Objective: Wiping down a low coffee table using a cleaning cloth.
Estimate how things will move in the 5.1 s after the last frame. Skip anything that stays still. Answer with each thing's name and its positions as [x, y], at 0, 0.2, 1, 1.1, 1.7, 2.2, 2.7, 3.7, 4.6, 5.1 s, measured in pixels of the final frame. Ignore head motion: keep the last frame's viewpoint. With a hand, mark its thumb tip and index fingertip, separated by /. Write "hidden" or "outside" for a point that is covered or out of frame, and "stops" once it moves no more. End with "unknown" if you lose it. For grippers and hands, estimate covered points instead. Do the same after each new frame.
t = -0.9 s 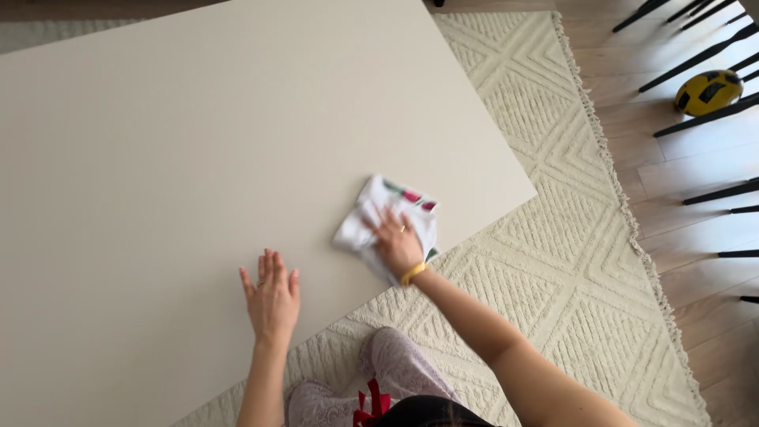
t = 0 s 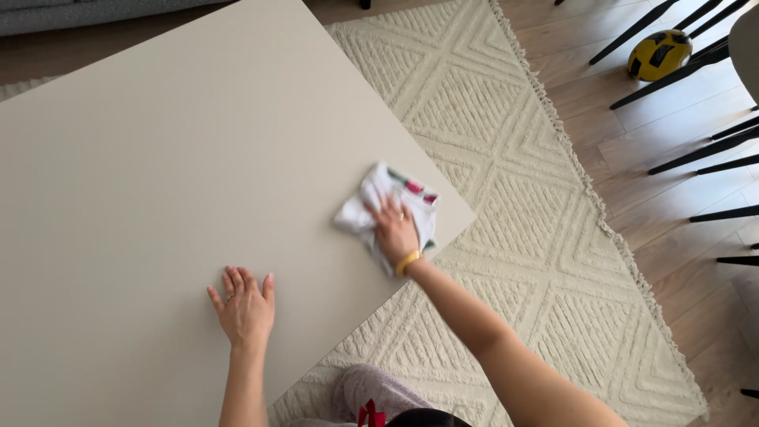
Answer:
white cleaning cloth with floral print: [389, 216] [378, 155] [427, 170] [391, 146] [387, 146] [248, 143] [370, 75] [297, 127] [223, 241] [109, 236]
left hand: [268, 278]/[239, 270] [267, 292]/[243, 270] [241, 254]/[242, 238] [239, 255]/[239, 240] [268, 247]/[233, 233] [271, 248]/[222, 231] [281, 261]/[236, 242] [157, 337]/[149, 348] [95, 426]/outside outside
right hand: [375, 225]/[361, 202] [359, 164]/[352, 141] [407, 164]/[413, 145] [367, 148]/[372, 135] [373, 158]/[362, 132] [241, 168]/[215, 142] [350, 76]/[349, 56] [271, 136]/[267, 113] [219, 257]/[191, 241] [90, 260]/[64, 241]

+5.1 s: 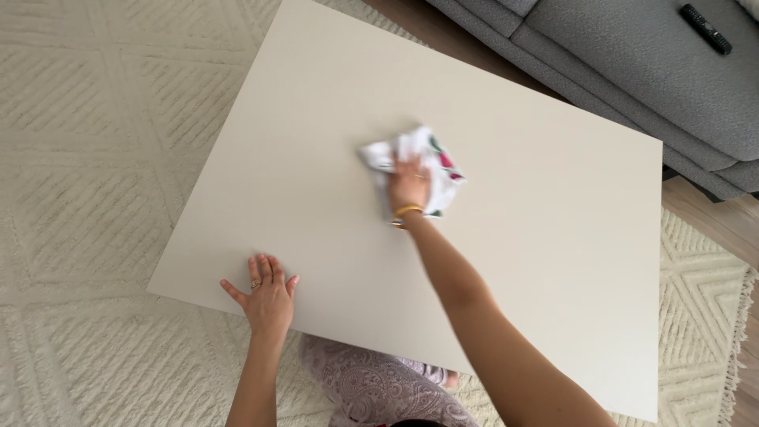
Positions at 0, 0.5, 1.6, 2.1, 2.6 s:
white cleaning cloth with floral print: [414, 173] [417, 286] [438, 227] [343, 190] [462, 284]
left hand: [292, 278]/[271, 259] [247, 284]/[219, 265] [269, 297]/[262, 260] [269, 298]/[268, 260] [269, 289]/[269, 265]
right hand: [389, 176]/[391, 154] [404, 300]/[389, 278] [420, 229]/[426, 207] [319, 206]/[321, 178] [438, 265]/[452, 257]

